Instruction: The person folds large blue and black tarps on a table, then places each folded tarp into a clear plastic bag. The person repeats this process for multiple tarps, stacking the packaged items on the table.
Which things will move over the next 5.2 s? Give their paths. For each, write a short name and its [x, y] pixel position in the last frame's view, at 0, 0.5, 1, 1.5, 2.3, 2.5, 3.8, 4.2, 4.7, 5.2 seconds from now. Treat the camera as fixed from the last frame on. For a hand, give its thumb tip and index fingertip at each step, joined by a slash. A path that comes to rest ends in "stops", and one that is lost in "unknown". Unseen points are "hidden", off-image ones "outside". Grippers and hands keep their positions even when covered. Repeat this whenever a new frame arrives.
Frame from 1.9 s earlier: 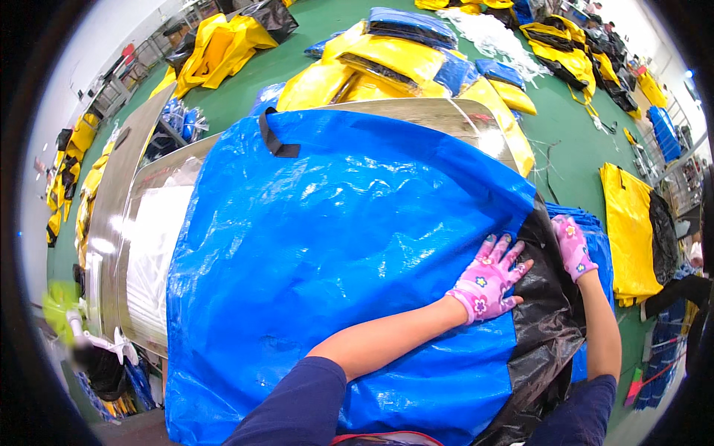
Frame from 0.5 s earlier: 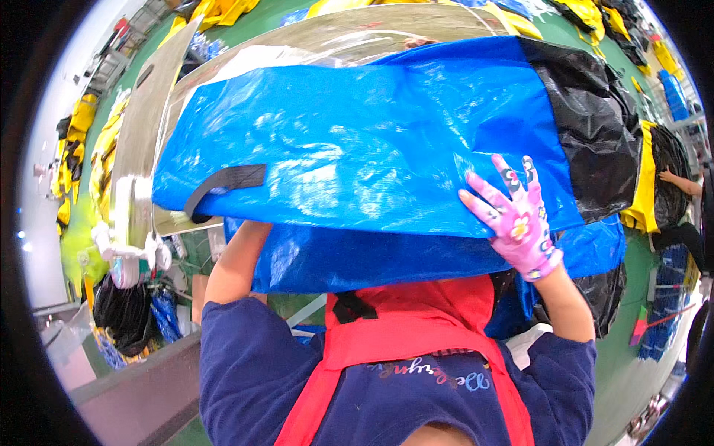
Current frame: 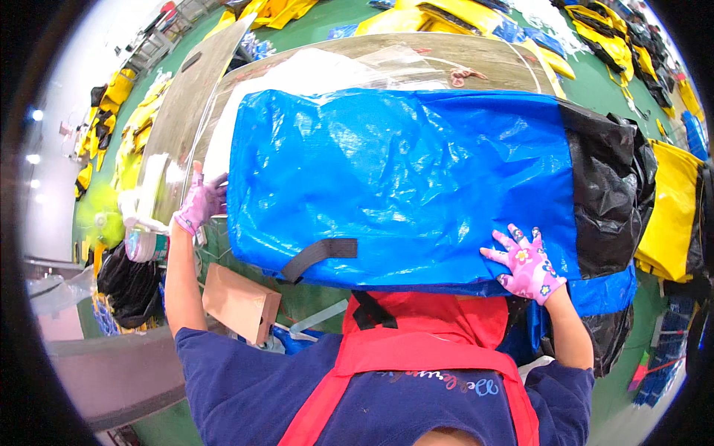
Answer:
blue and black tarp: [430, 190] [466, 184] [476, 180] [473, 189] [445, 162] [423, 169] [494, 171] [509, 166] [475, 165] [476, 162]
left hand: [219, 174]/[240, 180] [319, 148]/[300, 113] [379, 139]/[373, 113] [500, 156]/[505, 130] [459, 163]/[477, 174] [324, 181]/[337, 177] [487, 162]/[492, 128] [491, 167]/[497, 133] [527, 186]/[534, 151] [526, 190]/[533, 160]
right hand: [498, 279]/[483, 251] [492, 274]/[483, 235] [538, 150]/[558, 132] [544, 237]/[553, 186] [516, 135]/[515, 133] [511, 138]/[522, 140] [594, 218]/[603, 212] [614, 183]/[617, 180] [588, 197]/[592, 200] [572, 182]/[580, 171]

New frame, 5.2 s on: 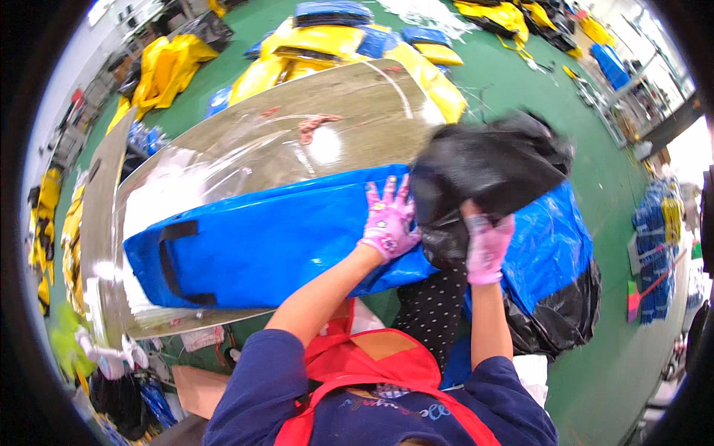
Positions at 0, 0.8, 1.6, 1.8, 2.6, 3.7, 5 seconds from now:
blue and black tarp: [346, 229] [260, 245] [257, 246] [258, 251] [313, 216] [369, 280] [401, 292]
clear plastic bag: hidden hidden hidden hidden hidden [221, 195] [254, 172]
left hand: [418, 229]/[417, 193] [251, 247]/[245, 221] [149, 277]/[159, 279] [134, 282]/[142, 264] [377, 197]/[383, 171] [332, 319]/[317, 294] [254, 215]/[256, 208]
right hand: [457, 218]/[467, 199] [324, 250]/[288, 223] [250, 253]/[248, 218] [259, 253]/[251, 231] [358, 257]/[367, 221] [412, 305]/[420, 273] [445, 316]/[450, 290]

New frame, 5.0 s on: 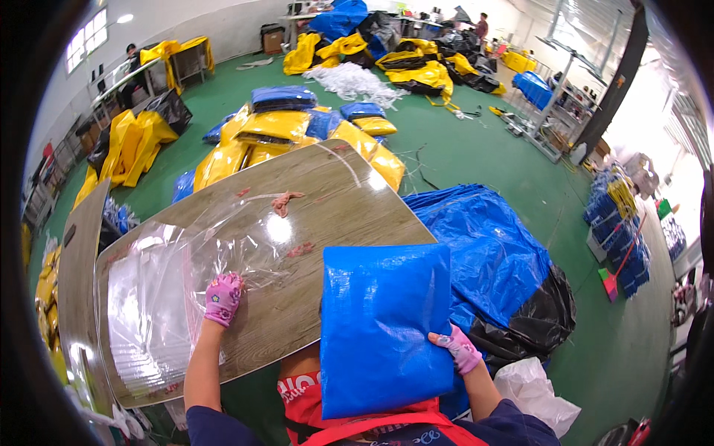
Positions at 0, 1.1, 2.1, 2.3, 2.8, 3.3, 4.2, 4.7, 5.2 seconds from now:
blue and black tarp: [385, 329] [368, 343] [300, 373] [302, 373] [303, 372] [296, 380] [325, 374] stops
clear plastic bag: [240, 245] [252, 286] [248, 272] [255, 266] [261, 270] [245, 284] [276, 292] [281, 296] [288, 313]
left hand: [241, 286]/[241, 280] [277, 301]/[281, 284] [269, 341]/[252, 314] [273, 337]/[260, 311] [274, 338]/[265, 316] [244, 365]/[237, 350] [294, 382]/[283, 374] [273, 356]/[263, 353] [281, 369]/[270, 364]
right hand: [428, 337]/[426, 319] [412, 337]/[406, 324] [310, 288]/[312, 288] [313, 296]/[320, 293] [345, 312]/[341, 304] [314, 327]/[311, 319] [339, 371]/[343, 325] [355, 335]/[355, 323] [366, 360]/[364, 346]

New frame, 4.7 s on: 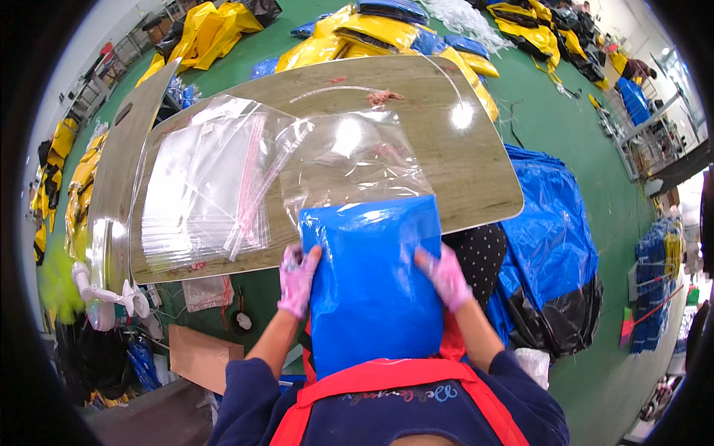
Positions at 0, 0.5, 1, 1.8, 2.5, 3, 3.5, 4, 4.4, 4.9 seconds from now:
blue and black tarp: [374, 284] [370, 285] [360, 286] [377, 284] [375, 285] [357, 289] [372, 289] stops
clear plastic bag: [357, 184] [362, 205] [358, 198] [367, 219] [366, 215] [355, 234] [366, 254] [367, 254] [374, 265] [369, 278]
left hand: [320, 250]/[309, 246] [322, 267]/[311, 259] [301, 251]/[294, 239] [343, 315]/[328, 295] [311, 252]/[306, 240] [311, 273]/[305, 252] [339, 339]/[325, 308] [327, 278]/[322, 259] [329, 270]/[323, 250] [325, 278]/[321, 261]
right hand: [416, 253]/[417, 240] [414, 284]/[416, 268] [422, 266]/[421, 268] [419, 310]/[427, 289] [430, 248]/[429, 234] [405, 308]/[400, 297] [416, 347]/[414, 322] [417, 293]/[407, 279] [424, 255]/[416, 256] [418, 260]/[414, 245]

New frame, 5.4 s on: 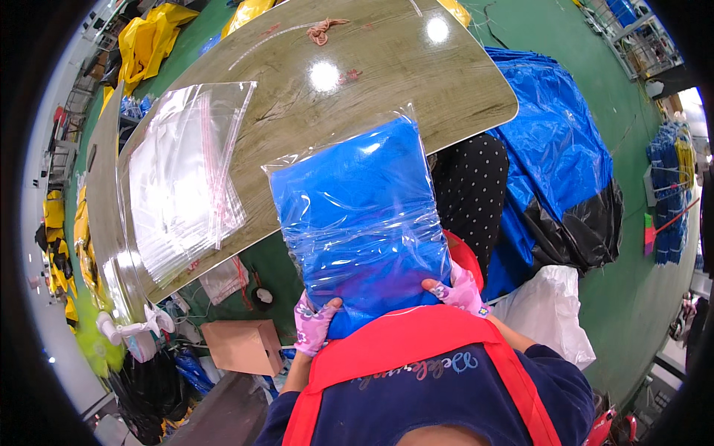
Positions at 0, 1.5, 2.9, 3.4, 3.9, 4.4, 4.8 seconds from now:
blue and black tarp: [363, 223] [331, 103] [406, 34] [344, 81] [333, 107] [367, 194] [368, 201]
clear plastic bag: [359, 215] [326, 101] [406, 34] [344, 81] [324, 90] [364, 181] [364, 186]
left hand: [341, 302]/[329, 284] [489, 155]/[461, 97] [413, 162]/outside [244, 112]/[234, 64] [43, 195]/[66, 152] [290, 123]/[284, 130] [277, 100]/[291, 101]
right hand: [424, 285]/[426, 256] [451, 122]/[464, 99] [510, 88]/[547, 54] [523, 21]/[492, 11] outside [361, 74]/[368, 62] [302, 97]/[302, 91]

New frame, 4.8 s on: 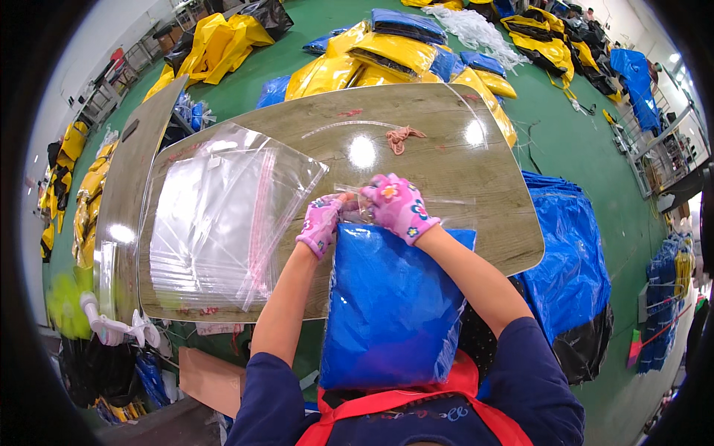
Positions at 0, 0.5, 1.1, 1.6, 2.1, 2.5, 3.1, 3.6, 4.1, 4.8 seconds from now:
blue and black tarp: [393, 307] [396, 307] [380, 293] [384, 304] [387, 325] [329, 44] [417, 33] stops
clear plastic bag: [393, 292] [397, 298] [380, 285] [384, 304] [387, 325] [329, 44] [417, 33] stops
blue and black tarp: [563, 268] [563, 268] [563, 268] [563, 268] [563, 268] [563, 278] [633, 247] [477, 280] [386, 253] [439, 209]
left hand: [345, 193]/[355, 197] [333, 199]/[342, 199] [280, 207]/[296, 205] [288, 269]/[300, 246] [400, 316]/[392, 263] [359, 124]/[349, 96] [423, 162]/[429, 179] [193, 121]/[253, 117] [171, 245]/[160, 238] [399, 218]/[405, 187]
right hand: [370, 202]/[370, 195] [457, 107]/[461, 100] [475, 203]/[457, 201] [472, 277]/[462, 272] [436, 313]/[454, 266] [528, 264]/[537, 254] [649, 206]/[645, 200] [347, 411]/[342, 400] [441, 251]/[448, 225] [475, 151]/[483, 152]

